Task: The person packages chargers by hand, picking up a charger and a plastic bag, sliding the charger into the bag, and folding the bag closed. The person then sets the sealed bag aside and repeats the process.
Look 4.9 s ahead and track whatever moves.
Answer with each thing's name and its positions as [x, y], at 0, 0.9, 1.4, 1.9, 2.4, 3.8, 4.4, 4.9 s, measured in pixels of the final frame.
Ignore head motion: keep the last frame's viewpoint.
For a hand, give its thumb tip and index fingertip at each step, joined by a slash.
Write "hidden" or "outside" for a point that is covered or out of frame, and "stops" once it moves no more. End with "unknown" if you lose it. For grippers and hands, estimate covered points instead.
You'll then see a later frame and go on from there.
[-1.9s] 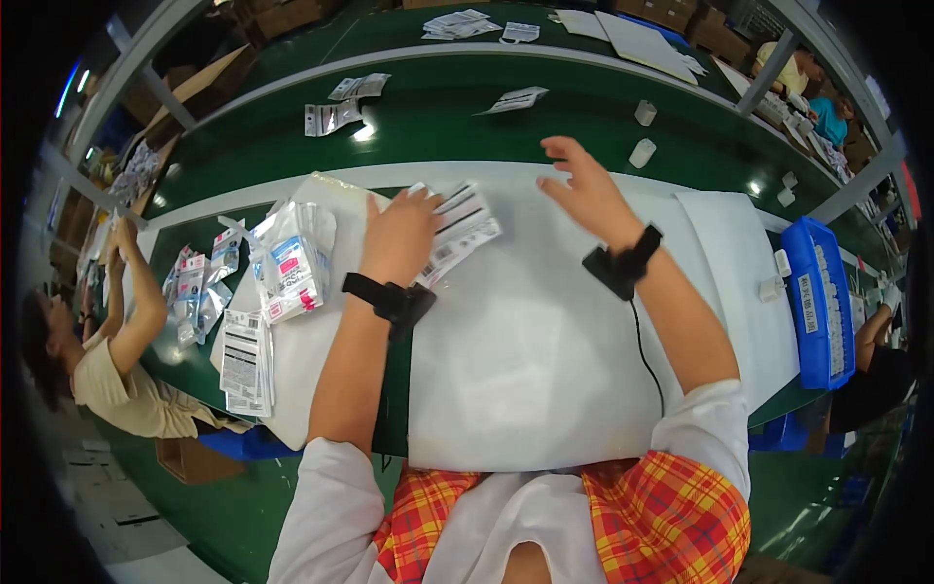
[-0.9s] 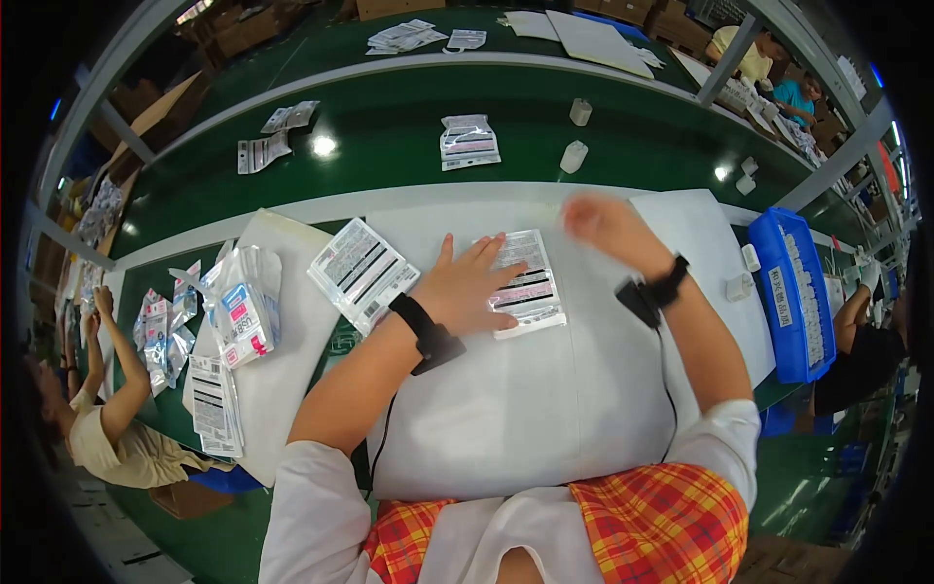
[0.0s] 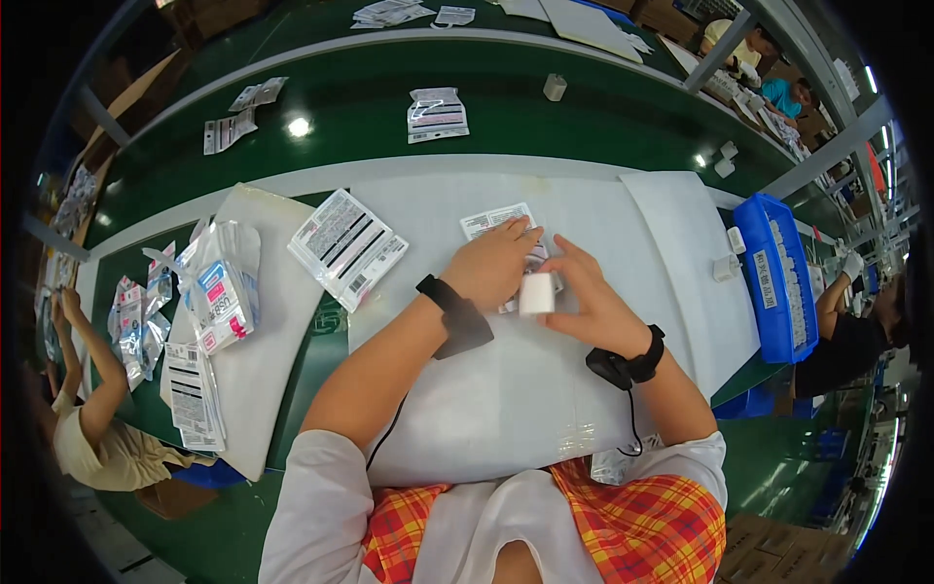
printed plastic charger bag: [508, 254] [559, 219] [551, 227] [542, 246] [530, 240] [546, 242] [550, 105] [550, 105]
printed plastic charger bag: hidden hidden hidden hidden hidden hidden [375, 222] [490, 242]
white USB charger: [537, 293] [539, 278] [540, 270] hidden hidden hidden hidden hidden
left hand: [525, 266]/[533, 233] [536, 236]/[527, 197] [523, 206]/[532, 221] [498, 246]/[514, 241] [515, 267]/[528, 257] [506, 280]/[502, 243] [355, 229]/[353, 202] [466, 231]/[476, 211]
right hand: [548, 311]/[551, 261] [608, 207]/[587, 200] [574, 230]/[559, 249] [592, 251]/[574, 244] [537, 284]/[532, 282] [567, 241]/[579, 198] [592, 97]/[588, 90] [495, 263]/[482, 245]

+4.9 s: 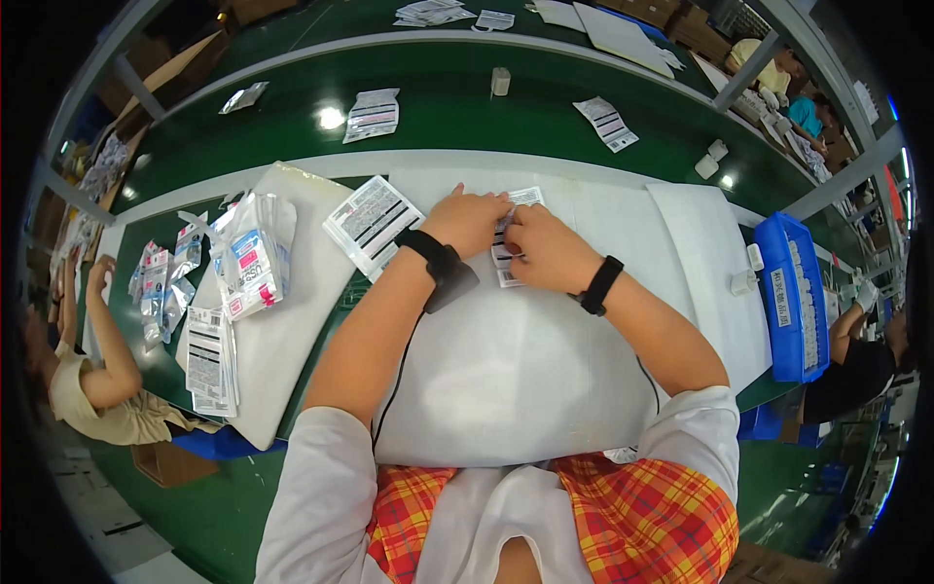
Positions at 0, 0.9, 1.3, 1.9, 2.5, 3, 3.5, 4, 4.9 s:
printed plastic charger bag: [517, 237] [497, 204] [512, 216] [523, 227] [518, 228] [543, 211] [573, 196] [554, 236] [557, 251]
white USB charger: [501, 82] [478, 76] [512, 71] [542, 255] [547, 244] [550, 236] hidden hidden hidden
left hand: [494, 225]/[504, 207] [542, 264]/[543, 239] [529, 252]/[531, 244] [527, 244]/[538, 216] [497, 237]/[508, 197] [531, 212]/[529, 196] [530, 214]/[530, 217] [523, 269]/[544, 262] [514, 274]/[535, 262]
right hand: [520, 256]/[509, 238] [482, 90]/[499, 66] [534, 84]/[527, 73] [544, 281]/[552, 239] [529, 246]/[529, 238] [596, 213]/[582, 220] [591, 226]/[579, 223] [541, 293]/[536, 282] [749, 358]/[755, 350]

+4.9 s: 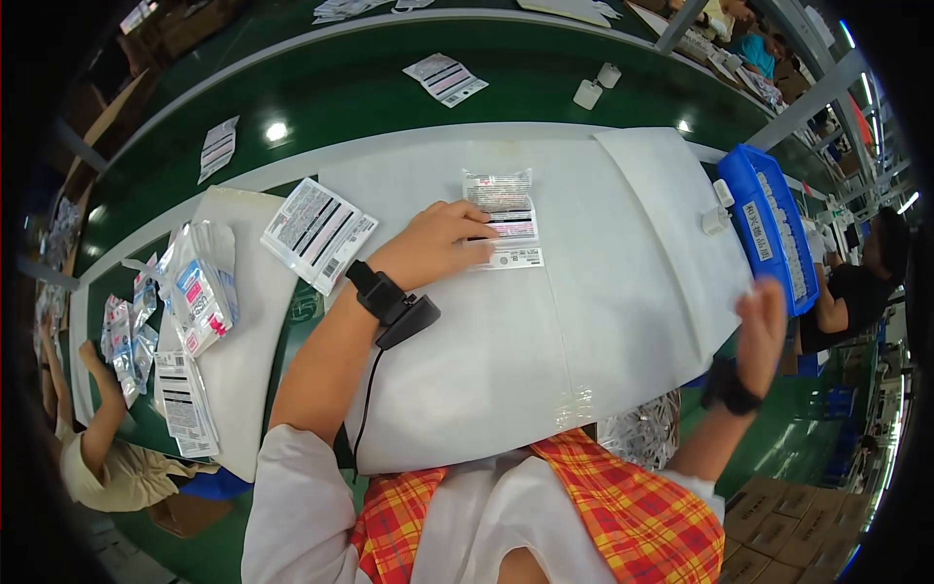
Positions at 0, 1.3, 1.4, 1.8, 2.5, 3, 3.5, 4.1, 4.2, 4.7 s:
printed plastic charger bag: [504, 219] [427, 91] [304, 47] stops
printed plastic charger bag: hidden [355, 195] [433, 194] [457, 219] [472, 210] [471, 215] [465, 211] [499, 168] [505, 165] [498, 175]
white USB charger: [587, 95] [587, 95] [587, 95] [587, 95] [550, 91] [458, 158] [491, 240] [485, 230] [484, 228] [479, 218]
left hand: [468, 251]/[489, 235] [352, 211]/[340, 183] [411, 206]/[404, 178] [445, 213]/[445, 192] [469, 236]/[469, 198] [480, 229]/[483, 200] [484, 219]/[480, 189] [468, 187]/[469, 147] [476, 180]/[474, 148] [471, 169]/[480, 181]
right hand: [739, 304]/[745, 295] [503, 95]/[506, 58] [494, 69]/[502, 42] [471, 239]/[460, 227] [549, 86]/[563, 70] [476, 173]/[475, 129] [507, 253]/[507, 213] [515, 180]/[514, 161] [533, 163]/[529, 147] [515, 187]/[512, 209]

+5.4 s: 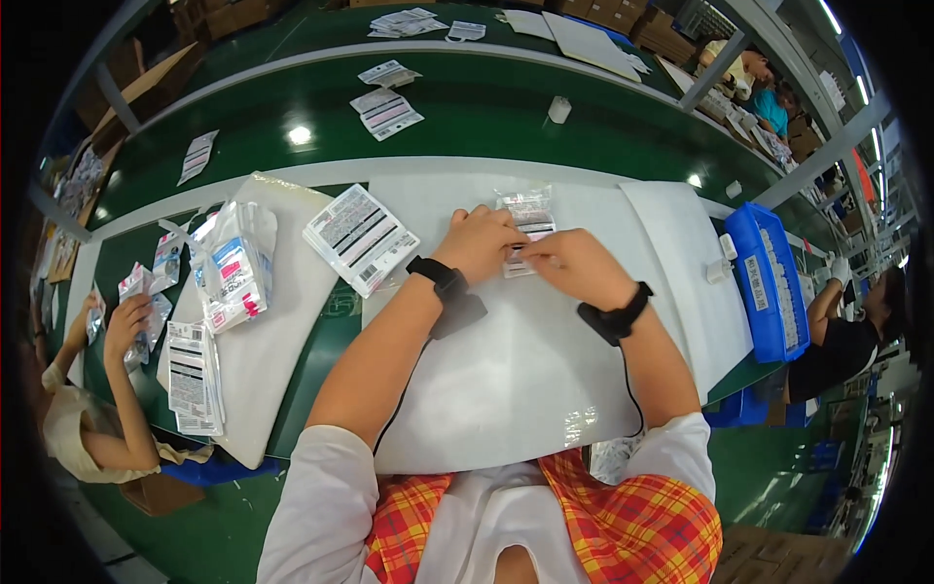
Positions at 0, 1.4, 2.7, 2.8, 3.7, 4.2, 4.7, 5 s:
printed plastic charger bag: [527, 231] [559, 230] [556, 126] stops
printed plastic charger bag: hidden hidden [475, 212] [491, 225] [511, 233] [513, 233] [499, 223] [502, 226]
white USB charger: [559, 109] [559, 109] [559, 109] [559, 109] [559, 109] [500, 82] [521, 225] [523, 226]
left hand: [501, 252]/[521, 244] [510, 262]/[516, 236] [444, 220]/[447, 191] [479, 230]/[488, 202] [507, 253]/[506, 221] [509, 250]/[516, 219] [518, 243]/[517, 211] [521, 239]/[512, 196]
right hand: [547, 259]/[532, 257] [708, 450]/[722, 447] [538, 182]/[531, 160] [524, 223]/[511, 199] [519, 135]/[513, 117] [528, 97]/[517, 89] [529, 266]/[537, 226] [532, 241]/[532, 222]

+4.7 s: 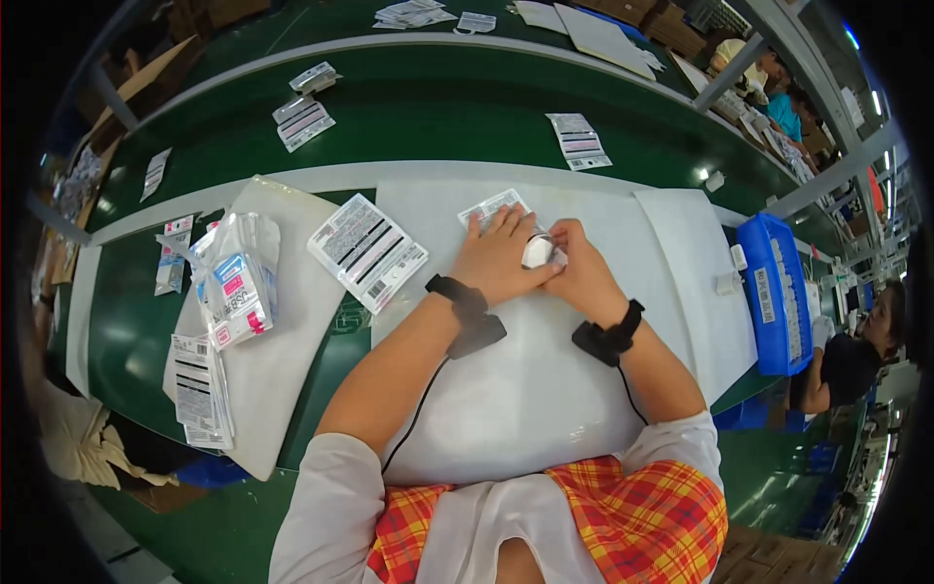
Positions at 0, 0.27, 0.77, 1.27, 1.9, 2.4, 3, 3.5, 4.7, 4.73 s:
printed plastic charger bag: [508, 234] [513, 239] [548, 225] [561, 250] [560, 247] [553, 252] [551, 249] [471, 108] stops
printed plastic charger bag: hidden hidden hidden hidden hidden hidden hidden [445, 214] [513, 246] [517, 245]
white USB charger: [715, 181] [715, 181] [715, 181] [715, 181] [715, 181] [715, 181] [715, 181] [715, 181] [660, 176] [666, 177]
left hand: [527, 254]/[527, 220] [531, 251]/[522, 205] [536, 229]/[532, 222] [521, 250]/[530, 242] [523, 278]/[539, 262] [522, 279]/[528, 262] [497, 277]/[494, 240] [416, 217]/[419, 191] [517, 261]/[516, 246] [511, 262]/[511, 247]
right hand: [538, 279]/[547, 238] [542, 253]/[541, 233] [572, 236]/[559, 243] [580, 249]/[573, 239] [566, 301]/[562, 300] [668, 467]/[680, 462] [564, 249]/[578, 231] [568, 125]/[568, 119] [670, 160]/[680, 154] [662, 163]/[674, 155]

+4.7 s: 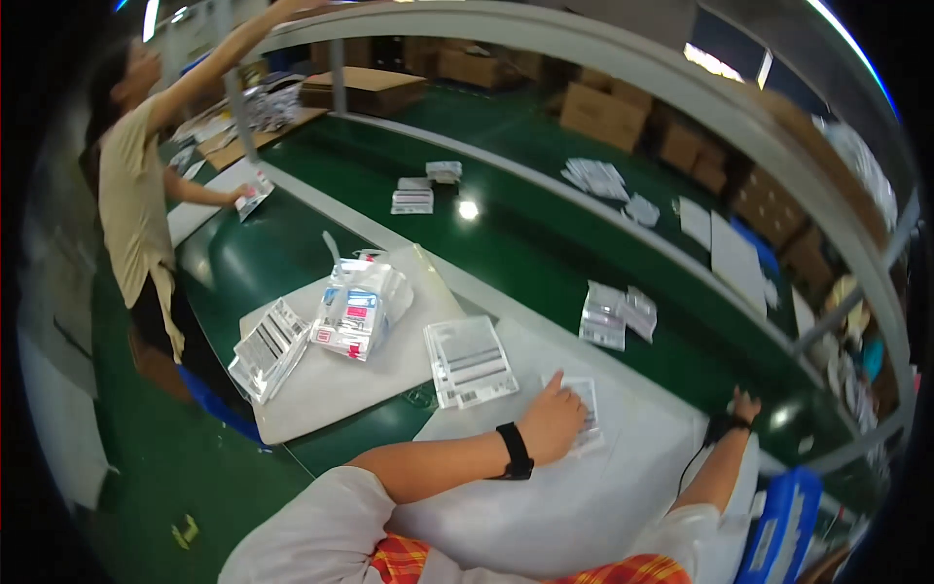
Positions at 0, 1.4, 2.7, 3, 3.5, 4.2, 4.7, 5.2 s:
printed plastic charger bag: [576, 415] [574, 392] [598, 427] [602, 422] [602, 424] [589, 424] [591, 424] [645, 323]
printed plastic charger bag: [470, 361] [470, 361] [470, 361] [470, 361] [470, 361] [470, 361] [470, 361] [494, 350]
left hand: [565, 425]/[571, 414] [578, 428]/[593, 396] [572, 424]/[581, 425] [569, 437]/[588, 433] [565, 437]/[587, 428] [566, 439]/[578, 426] [556, 436]/[570, 401] [498, 344]/[515, 323]
right hand: [737, 390]/[751, 385] [587, 432]/[601, 415] [632, 451]/[619, 440] [583, 453]/[578, 449] [588, 466]/[585, 463] outside [611, 424]/[629, 418] [649, 346]/[658, 337]

